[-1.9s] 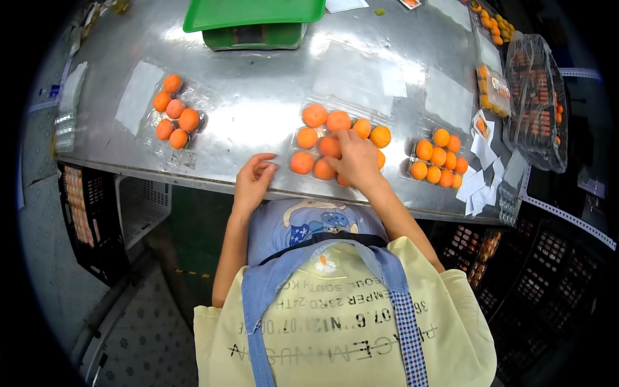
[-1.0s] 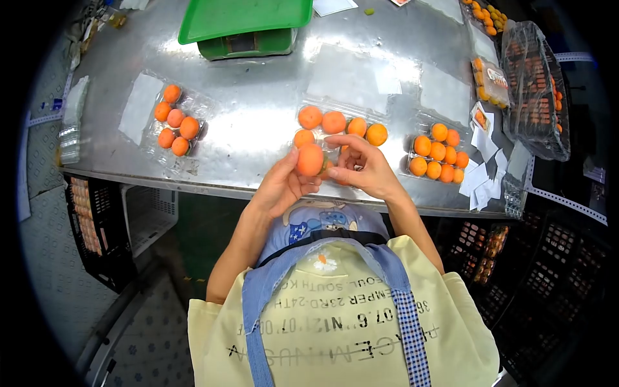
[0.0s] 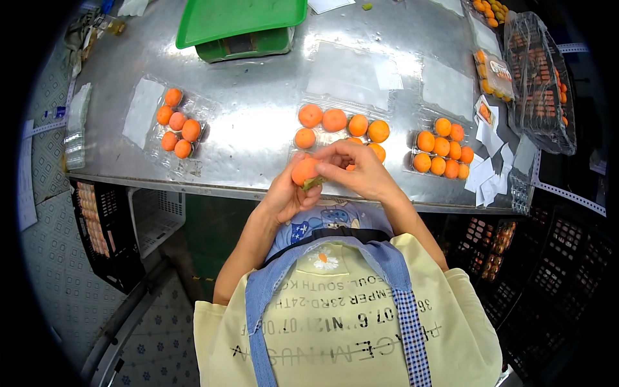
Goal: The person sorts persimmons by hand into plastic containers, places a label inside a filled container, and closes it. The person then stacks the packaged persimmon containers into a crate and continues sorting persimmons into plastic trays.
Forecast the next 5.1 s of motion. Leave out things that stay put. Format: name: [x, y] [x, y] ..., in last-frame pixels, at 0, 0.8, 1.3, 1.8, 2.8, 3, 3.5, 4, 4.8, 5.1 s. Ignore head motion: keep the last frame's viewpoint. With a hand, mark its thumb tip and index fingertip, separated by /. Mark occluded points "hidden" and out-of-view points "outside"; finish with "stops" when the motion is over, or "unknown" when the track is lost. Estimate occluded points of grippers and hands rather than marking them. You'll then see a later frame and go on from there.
red-orange persimmon: [306, 171] [265, 168] [285, 161] [300, 163] [313, 163] [314, 172] [312, 169] [307, 168] stops
left hand: [298, 151]/[323, 167] [243, 156]/[272, 143] [299, 174]/[285, 147] [309, 178]/[292, 141] [313, 179]/[303, 149] [305, 172]/[301, 155] [319, 191]/[308, 154] [319, 185]/[303, 154] stops
right hand: [320, 168]/[316, 159] [299, 190]/[292, 177] [306, 167]/[302, 149] [315, 165]/[303, 155] [329, 140]/[309, 175] [323, 145]/[311, 180] [329, 139]/[314, 160] [314, 168]/[309, 157] [322, 155]/[309, 156] [317, 165]/[309, 153]

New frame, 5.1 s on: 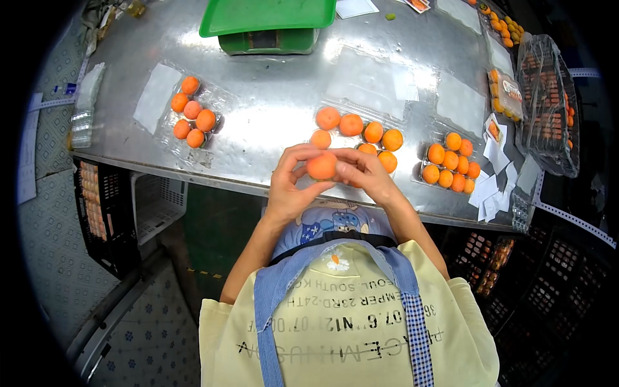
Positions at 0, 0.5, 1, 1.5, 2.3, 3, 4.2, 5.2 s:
red-orange persimmon: [322, 165] [532, 120] hidden hidden hidden hidden hidden hidden
orange persimmon: [367, 152] [367, 152] [367, 152] [367, 152] [367, 152] [364, 154] [372, 152] [354, 174]
left hand: [331, 186]/[320, 152] [338, 188]/[333, 161] [341, 206]/[342, 170] [504, 301]/[521, 237] [291, 170]/[290, 160] [308, 178]/[309, 170] [319, 176]/[320, 167] [357, 188]/[355, 156]
right hand: [336, 166]/[327, 154] [541, 126]/[529, 115] [441, 134]/[438, 126] [396, 152]/[395, 144] [375, 166]/[379, 153] [367, 166]/[366, 146] [384, 152]/[376, 142] [371, 160]/[354, 171]

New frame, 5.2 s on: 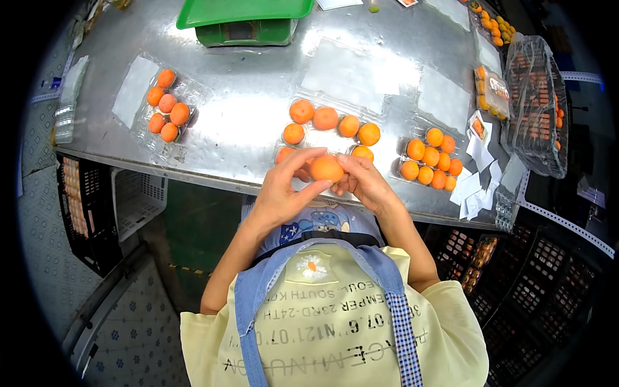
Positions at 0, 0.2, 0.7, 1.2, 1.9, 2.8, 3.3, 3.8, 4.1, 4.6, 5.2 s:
orange persimmon: [326, 169] [322, 170] [311, 165] [316, 170] [401, 174] [416, 127] [420, 129] stops
red-orange persimmon: [355, 178] [355, 178] [355, 178] [355, 178] [355, 178] [355, 178] [355, 178] [355, 178] [355, 178] [367, 170] [377, 174]
left hand: [326, 185]/[325, 151] [324, 182]/[323, 153] [304, 161]/[312, 149] [303, 160]/[317, 152] [396, 186]/[389, 169] [382, 184]/[380, 177] [337, 159]/[336, 153] [277, 148]/[276, 140] [285, 145]/[285, 134] [283, 146]/[281, 136] [313, 145]/[309, 128]
right hand: [343, 155]/[325, 166] [336, 157]/[323, 168] [317, 186]/[320, 149] [319, 190]/[324, 153] [410, 191]/[424, 169] [428, 137]/[430, 122] [428, 137]/[431, 122] [378, 171]/[376, 161] [376, 167]/[385, 154] [364, 180]/[379, 158] [393, 175]/[371, 172]

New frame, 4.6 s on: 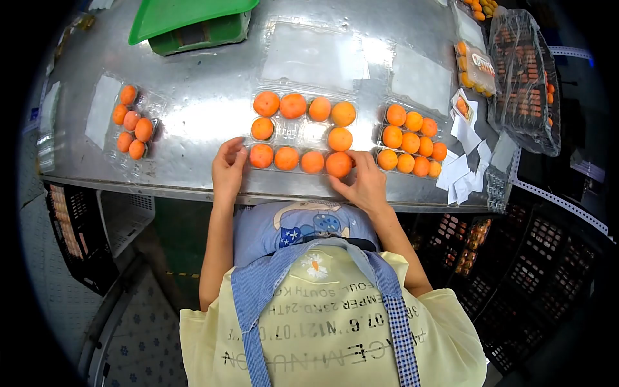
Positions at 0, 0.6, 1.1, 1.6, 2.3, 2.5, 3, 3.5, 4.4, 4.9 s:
red-orange persimmon: [339, 164] [347, 170] [582, 105] hidden hidden hidden hidden hidden hidden hidden
orange persimmon: [312, 162] [312, 162] [312, 162] [312, 162] [319, 168] [328, 180] [310, 184] [312, 207] [182, 175] [181, 162]
left hand: [245, 149]/[243, 138] [271, 147]/[266, 128] [266, 141]/[262, 126] [242, 150]/[240, 137] [286, 167]/[279, 139] [331, 200]/[331, 159] [319, 202]/[299, 164] [315, 219]/[309, 182] [188, 189]/[167, 164] [179, 179]/[164, 145]
right hand: [335, 176]/[349, 152] [363, 170]/[340, 168] [570, 124]/[555, 104] [331, 168]/[337, 147] [323, 178]/[319, 159] [336, 185]/[325, 165] [340, 192]/[329, 170] [361, 195]/[342, 189] [282, 194]/[278, 182] [208, 192]/[204, 174]

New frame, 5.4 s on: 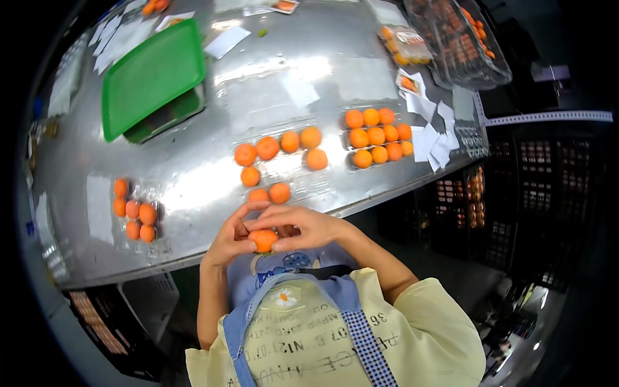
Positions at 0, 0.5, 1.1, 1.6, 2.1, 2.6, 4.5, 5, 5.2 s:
orange persimmon: [354, 119] [354, 119] [354, 119] [354, 119] [364, 119] [219, 96] [122, 80] stops
orange persimmon: [263, 240] [397, 130] [395, 114] [393, 116] [406, 111] [311, 57] [167, 45] stops
clear clamshell container of persimmons: [381, 135] [381, 135] [381, 135] [380, 134] [387, 133] [275, 110] [140, 83] stops
left hand: [259, 248]/[267, 201] [334, 166]/[329, 155] [347, 111]/[330, 104] [343, 91]/[339, 95] [356, 85]/[354, 89] [189, 49]/[195, 53] [77, 126]/[78, 120] [76, 137]/[77, 132] [83, 130]/[86, 124]
right hand: [277, 252]/[254, 228] [402, 141]/[405, 118] [408, 121]/[400, 102] [414, 143]/[410, 140] [419, 142]/[417, 142] [354, 103]/[350, 101] [212, 107]/[213, 102] [198, 117]/[200, 111] [195, 96]/[198, 92]

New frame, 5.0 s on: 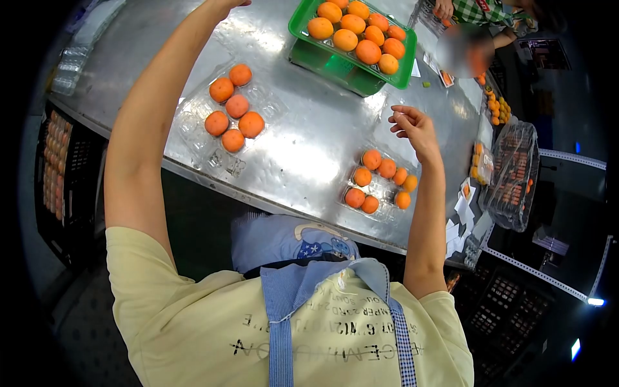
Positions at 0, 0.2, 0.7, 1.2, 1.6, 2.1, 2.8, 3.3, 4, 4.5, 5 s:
orange persimmon: [338, 2] [338, 2] [338, 2] [338, 2] [337, 2] [395, 89] [431, 188] [434, 190] [437, 189] [433, 190] [429, 189]
orange persimmon: [396, 34] [396, 34] [396, 34] [396, 34] [403, 35] [445, 134] [450, 208] [450, 208] [453, 208] [452, 204] [449, 203]
clear clamshell container of persimmons: [361, 31] [361, 31] [356, 39] [358, 32] [360, 33] [406, 132] [429, 208] [426, 207] [426, 206] [425, 205] [420, 204]
left hand: outside outside outside outside [342, 12]/[329, 14] [402, 131]/[393, 109] [425, 217]/[417, 197] [421, 224]/[415, 225] [421, 225]/[418, 223] [421, 229]/[415, 227] [413, 204]/[406, 208]
right hand: [396, 115]/[392, 109] [404, 100]/[400, 96] [438, 16]/[423, 22] [410, 27]/[406, 26] [397, 48]/[401, 54] [436, 167]/[439, 154] [443, 227]/[445, 219] [442, 226]/[443, 219] [437, 236]/[433, 234] [437, 233]/[433, 234] [447, 225]/[442, 227]

